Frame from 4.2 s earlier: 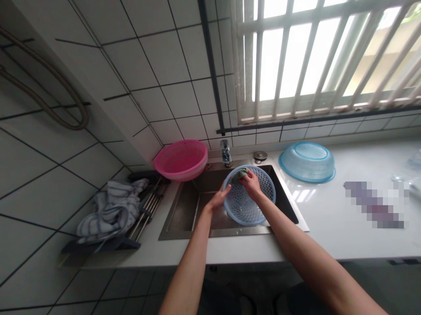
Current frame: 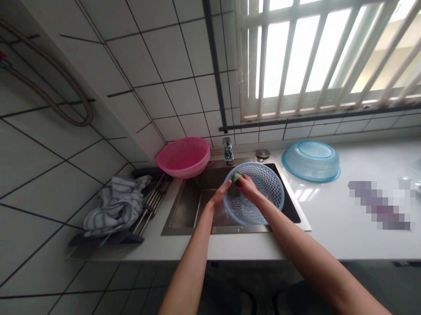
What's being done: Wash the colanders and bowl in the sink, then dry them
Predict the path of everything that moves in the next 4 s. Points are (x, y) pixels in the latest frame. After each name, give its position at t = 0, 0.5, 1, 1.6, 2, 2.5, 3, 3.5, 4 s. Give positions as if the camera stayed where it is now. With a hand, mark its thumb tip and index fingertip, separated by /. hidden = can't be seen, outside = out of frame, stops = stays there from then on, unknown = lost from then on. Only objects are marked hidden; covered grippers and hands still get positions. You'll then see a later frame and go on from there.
light blue plastic colander: (254, 193) (250, 186) (249, 184) (253, 192) (253, 194) (248, 190) (251, 194) stops
green scouring cloth: (236, 181) (234, 178) (234, 179) (237, 178) (239, 179) (231, 197) (238, 178) (235, 204) (238, 180)
left hand: (231, 182)/(237, 179) (232, 183)/(234, 176) (234, 185)/(229, 173) (234, 185)/(237, 181) (237, 190)/(237, 180) (229, 181)/(232, 179) (230, 181)/(236, 177) unknown
right hand: (237, 178)/(236, 179) (236, 176)/(235, 178) (233, 183)/(232, 185) (236, 180)/(235, 178) (239, 175)/(239, 176) (229, 194)/(234, 196) (243, 170)/(241, 175) (233, 208)/(236, 207) (237, 171)/(236, 174)

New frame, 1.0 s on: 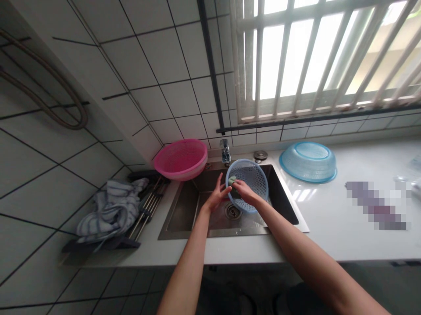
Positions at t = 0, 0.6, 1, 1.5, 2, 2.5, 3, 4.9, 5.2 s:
light blue plastic colander: (247, 186) (252, 194) (251, 196) (246, 192) (250, 196) stops
green scouring cloth: (232, 181) (235, 180) (237, 181) (229, 199) (237, 180) (233, 206) (237, 181) (229, 187) (225, 198)
left hand: (232, 188)/(227, 175) (232, 188)/(236, 182) (235, 192)/(236, 182) (227, 183)/(230, 180) (228, 183)/(234, 179) unknown
right hand: (231, 185)/(230, 187) (234, 182)/(233, 180) (237, 177)/(237, 177) (227, 196)/(232, 198) (241, 172)/(239, 177) (232, 210)/(234, 209) (235, 173)/(234, 176) (228, 187)/(229, 190) (225, 200)/(225, 200)

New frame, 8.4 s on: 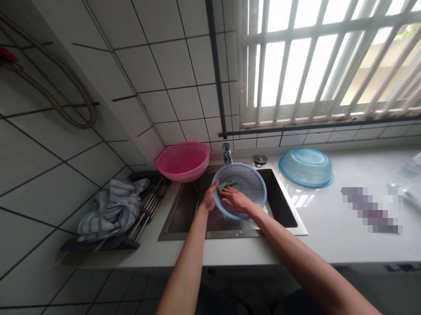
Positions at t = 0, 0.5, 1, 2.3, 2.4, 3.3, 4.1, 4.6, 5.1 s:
light blue plastic colander: (239, 191) (236, 189) (242, 201) (239, 194) (238, 193) hidden (232, 210) (233, 208) (236, 209)
green scouring cloth: (230, 186) (228, 188) (225, 207) (241, 187) (240, 196) (218, 215) (225, 191) (225, 192) (228, 190)
left hand: (218, 181)/(223, 178) (218, 181)/(221, 179) (228, 187)/(229, 184) (223, 183)/(224, 178) (222, 182)/(223, 178) unknown
right hand: (223, 199)/(219, 195) (227, 201)/(221, 193) (229, 205)/(225, 207) (245, 192)/(240, 190) (243, 201)/(241, 201) (224, 219)/(222, 217) (232, 190)/(228, 183) (231, 195)/(223, 188) (236, 192)/(232, 192)

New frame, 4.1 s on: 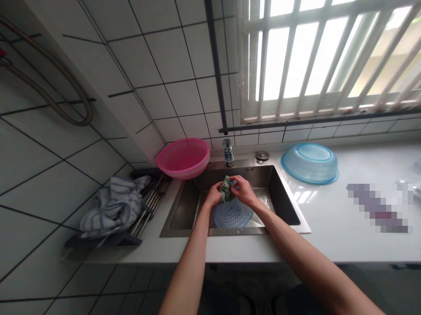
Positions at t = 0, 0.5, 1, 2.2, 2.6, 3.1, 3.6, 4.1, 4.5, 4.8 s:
light blue plastic colander: (233, 207) (234, 205) (237, 206) (242, 195) (238, 197) (235, 201) (237, 202) stops
green scouring cloth: (226, 188) (227, 189) (229, 187) (253, 175) (243, 181) (243, 186) (243, 185) (241, 180) stops
left hand: (229, 192)/(228, 185) (228, 191)/(227, 187) (231, 190)/(233, 189) (225, 185)/(224, 178) (227, 181)/(228, 175) (227, 182)/(230, 178) (225, 182)/(227, 179) (230, 184)/(233, 177) (228, 183)/(230, 179) (231, 184)/(235, 180)
right hand: (234, 187)/(229, 180) (232, 192)/(224, 185) (237, 189)/(233, 189) (256, 178)/(254, 175) (249, 183)/(246, 180) (246, 182)/(241, 180) stops

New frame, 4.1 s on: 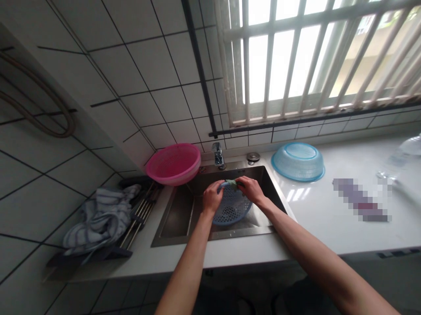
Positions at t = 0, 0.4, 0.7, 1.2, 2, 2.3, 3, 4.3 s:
light blue plastic colander: (230, 204) (231, 205) (231, 206) (228, 203) (231, 207) (234, 211) (232, 210) (228, 201)
green scouring cloth: (232, 184) (234, 187) (234, 184) (242, 186) (237, 181) (226, 188) (225, 186) (237, 181)
left hand: (222, 188)/(224, 181) (219, 187)/(222, 183) (223, 188)/(227, 184) (211, 186)/(212, 183) (219, 187)/(220, 184) (225, 190)/(229, 188) (222, 189)/(226, 185) (215, 185)/(217, 181)
right hand: (240, 186)/(235, 183) (236, 185)/(232, 183) (238, 186)/(234, 185) (244, 183)/(241, 182) (239, 186)/(239, 182) (232, 190)/(226, 187) (233, 188)/(228, 186) (242, 184)/(238, 181)

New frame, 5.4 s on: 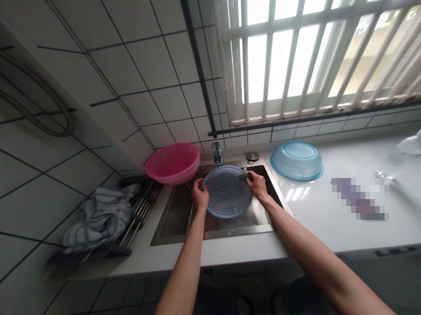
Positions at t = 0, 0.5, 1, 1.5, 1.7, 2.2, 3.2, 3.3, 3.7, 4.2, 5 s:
light blue plastic colander: (226, 192) (231, 205) (227, 199) (221, 189) (217, 186) (226, 202) (232, 201) (233, 202) (232, 204) (227, 198) (214, 200)
green scouring cloth: (244, 176) (231, 184) (238, 179) (242, 178) (239, 181) (233, 183) (239, 181) (238, 181) (234, 182) (241, 179) (233, 183)
left hand: (204, 185)/(203, 179) (220, 187)/(224, 183) (214, 185)/(216, 180) (200, 183)/(200, 181) (196, 186)/(195, 184) (218, 189)/(216, 178) (218, 185)/(215, 177) (220, 186)/(218, 178) (222, 187)/(225, 183) (207, 184)/(207, 180) (239, 214)/(238, 200)
right hand: (247, 178)/(245, 173) (237, 186)/(230, 182) (243, 182)/(237, 179) (245, 182)/(243, 178) (243, 185)/(241, 183) (240, 186)/(234, 182) (245, 183)/(241, 180) (244, 183)/(239, 181) (238, 186)/(234, 184) (245, 183)/(245, 181) (237, 186)/(238, 188)

